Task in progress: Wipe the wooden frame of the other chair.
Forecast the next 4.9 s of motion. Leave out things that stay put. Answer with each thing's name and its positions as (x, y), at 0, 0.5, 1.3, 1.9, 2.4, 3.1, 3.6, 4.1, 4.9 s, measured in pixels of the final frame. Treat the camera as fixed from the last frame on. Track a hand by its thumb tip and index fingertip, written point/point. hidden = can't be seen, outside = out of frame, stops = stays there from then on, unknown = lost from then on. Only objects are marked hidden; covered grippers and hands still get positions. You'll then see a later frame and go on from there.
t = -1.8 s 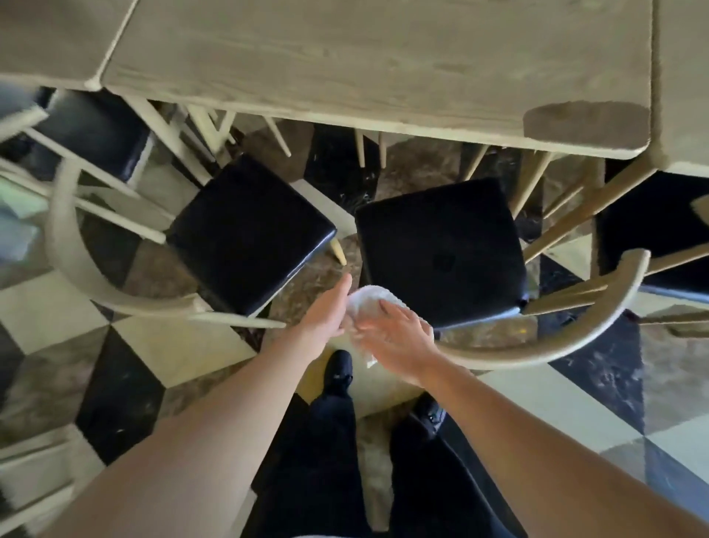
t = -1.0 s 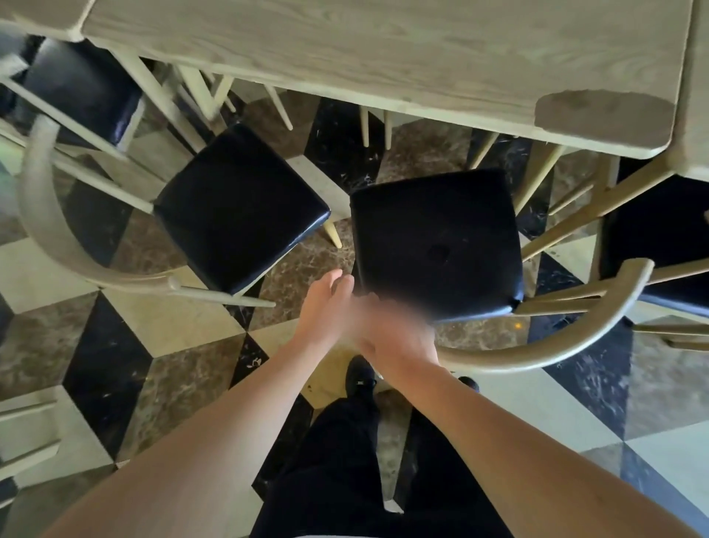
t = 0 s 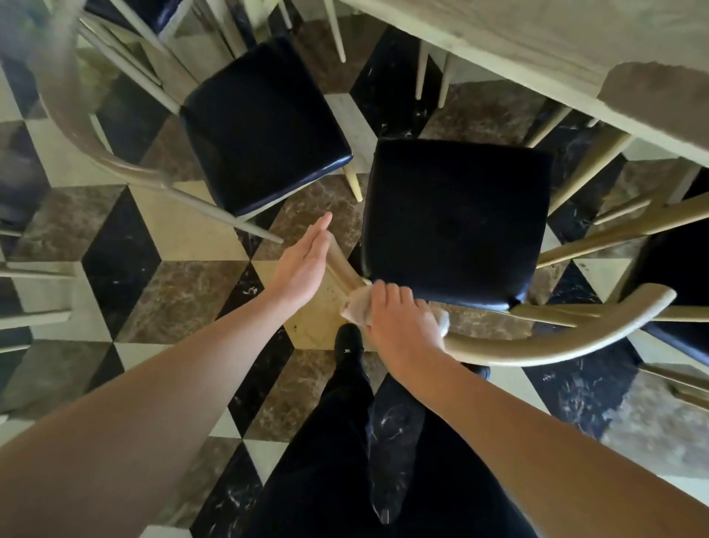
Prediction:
white rag: (382, 310) (332, 257) (473, 357) (441, 360) (619, 318) (515, 364) (461, 377) (374, 344) (363, 279)
left hand: (327, 229)/(332, 213) (311, 224)/(323, 225) (400, 312)/(386, 281) (402, 310)/(390, 294) (417, 304)/(390, 285) (375, 282)/(353, 257) (300, 251)/(307, 267) (287, 249)/(305, 241) (317, 268)/(320, 248)
right hand: (371, 315)/(383, 283) (315, 263)/(340, 236) (471, 393)/(468, 339) (442, 385)/(436, 338) (654, 347)/(600, 293) (505, 397)/(495, 351) (452, 421)/(455, 366) (349, 349)/(368, 320) (356, 280)/(355, 251)

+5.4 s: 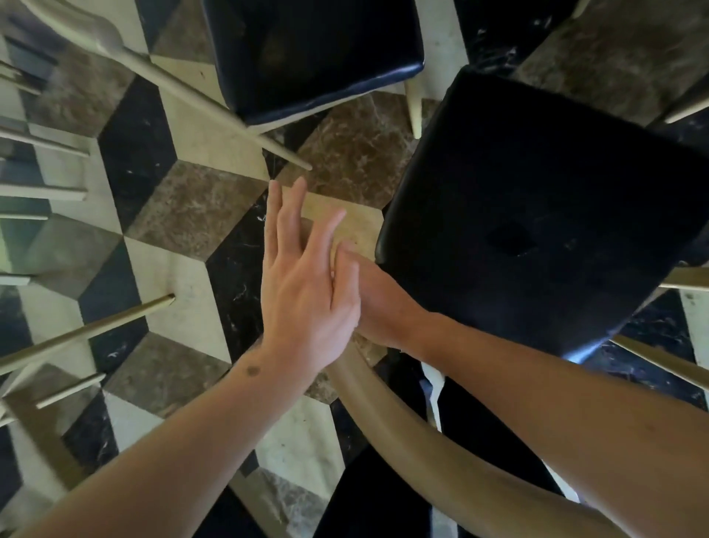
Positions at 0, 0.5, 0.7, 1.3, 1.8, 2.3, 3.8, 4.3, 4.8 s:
white rag: (370, 275) (361, 276) (359, 279) (365, 274) (345, 268) (446, 248) hidden hidden (571, 392)
left hand: (336, 238)/(338, 210) (333, 238)/(342, 218) (339, 243)/(340, 210) (349, 244)/(343, 215) (350, 239)/(346, 222) (345, 241)/(340, 213) (675, 448)/(640, 371) (674, 452)/(636, 371) (674, 452)/(619, 370)
right hand: (342, 286)/(325, 288) (352, 284)/(350, 274) (343, 282)/(343, 272) (353, 278)/(355, 275) (342, 271)/(337, 277) (438, 275)/(428, 241) unknown

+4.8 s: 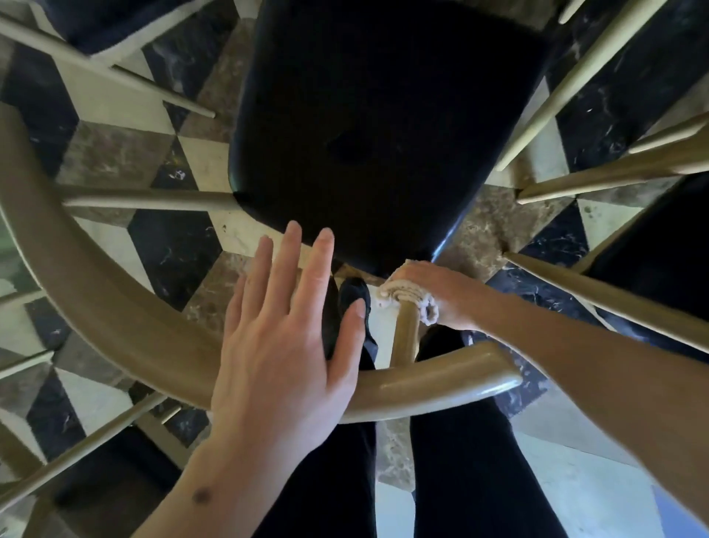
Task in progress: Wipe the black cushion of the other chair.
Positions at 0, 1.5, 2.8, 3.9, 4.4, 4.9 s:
white rag: (408, 297) outside (438, 13) (493, 127) (360, 43) (261, 66)
left hand: (358, 304)/(324, 233) (299, 100)/(298, 58) (310, 124)/(301, 55) (303, 123)/(295, 65) (295, 165)/(276, 100) (291, 165)/(282, 126)
right hand: (410, 307)/(393, 306) (279, 30)/outside (391, 32)/outside (462, 149)/(520, 109) (318, 60)/(355, 12) (255, 97)/(236, 57)

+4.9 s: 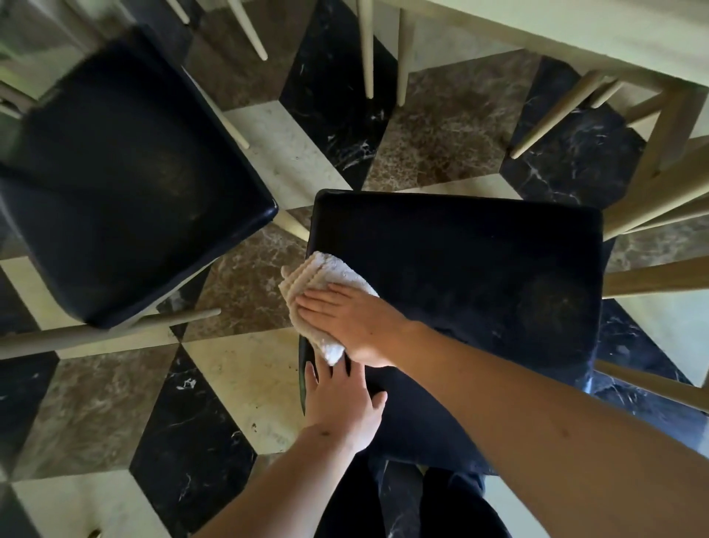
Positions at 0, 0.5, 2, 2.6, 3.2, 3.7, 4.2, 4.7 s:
white rag: (327, 300) (546, 236) (318, 338) (578, 245) (370, 339) (382, 436) (466, 269) (469, 470)
left hand: (382, 384)/(352, 341) (386, 382)/(350, 327) (380, 420)/(346, 378) (364, 302)/(362, 256) (338, 264)/(384, 224) (375, 269)/(383, 224) (377, 273)/(377, 231) (385, 344)/(397, 303)
right hand: (329, 330)/(298, 299) (533, 284)/(523, 224) (317, 374)/(289, 339) (551, 284)/(562, 229) (354, 383)/(344, 320) (412, 459)/(363, 442) (466, 315)/(439, 262) (498, 489)/(457, 481)

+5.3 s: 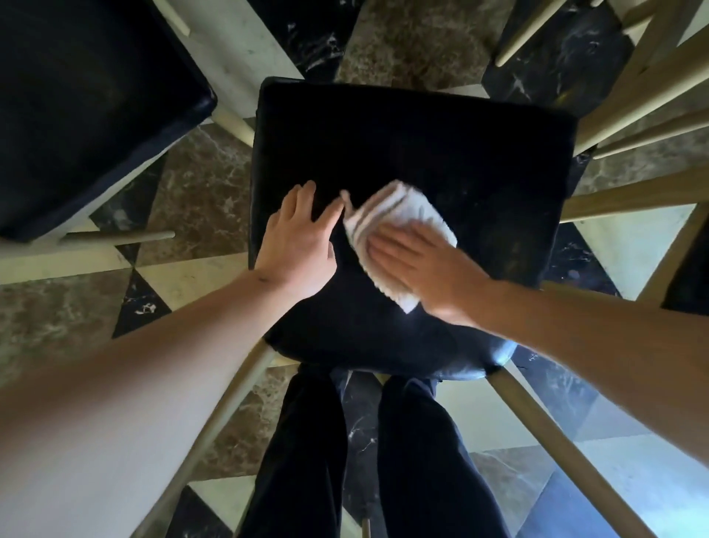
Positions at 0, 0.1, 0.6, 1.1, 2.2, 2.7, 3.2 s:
white rag: (398, 240) (408, 324) (510, 282) (526, 340) (483, 230) (399, 95) (336, 144)
left hand: (319, 240)/(334, 196) (335, 253)/(349, 207) (426, 321)/(433, 262) (422, 309)/(436, 263) (360, 305)/(366, 212) stops
right hand: (417, 278)/(372, 239) (441, 348)/(390, 332) (542, 301)/(486, 289) (553, 351)/(505, 337) (506, 249)/(458, 228) (382, 130)/(374, 62) (349, 195)/(315, 159)

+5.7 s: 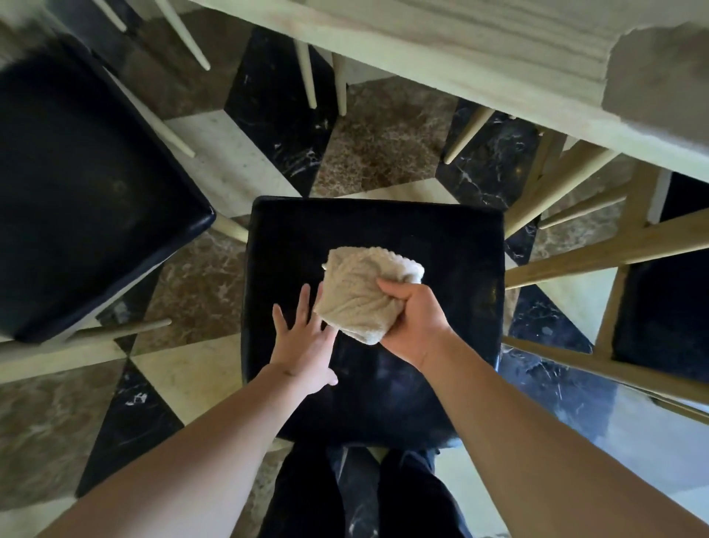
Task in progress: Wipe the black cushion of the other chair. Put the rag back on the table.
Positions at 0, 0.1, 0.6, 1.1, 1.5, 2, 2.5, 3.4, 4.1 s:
white rag: (368, 292) (382, 298) (427, 347) (414, 326) (354, 393) hidden hidden outside outside
left hand: (338, 381)/(337, 299) (337, 378)/(339, 300) (323, 380)/(343, 325) (317, 330)/(321, 257) unknown
right hand: (369, 288)/(359, 279) (388, 292)/(381, 283) (426, 340)/(423, 332) (413, 315)/(405, 308) (315, 365)/(335, 261) unknown

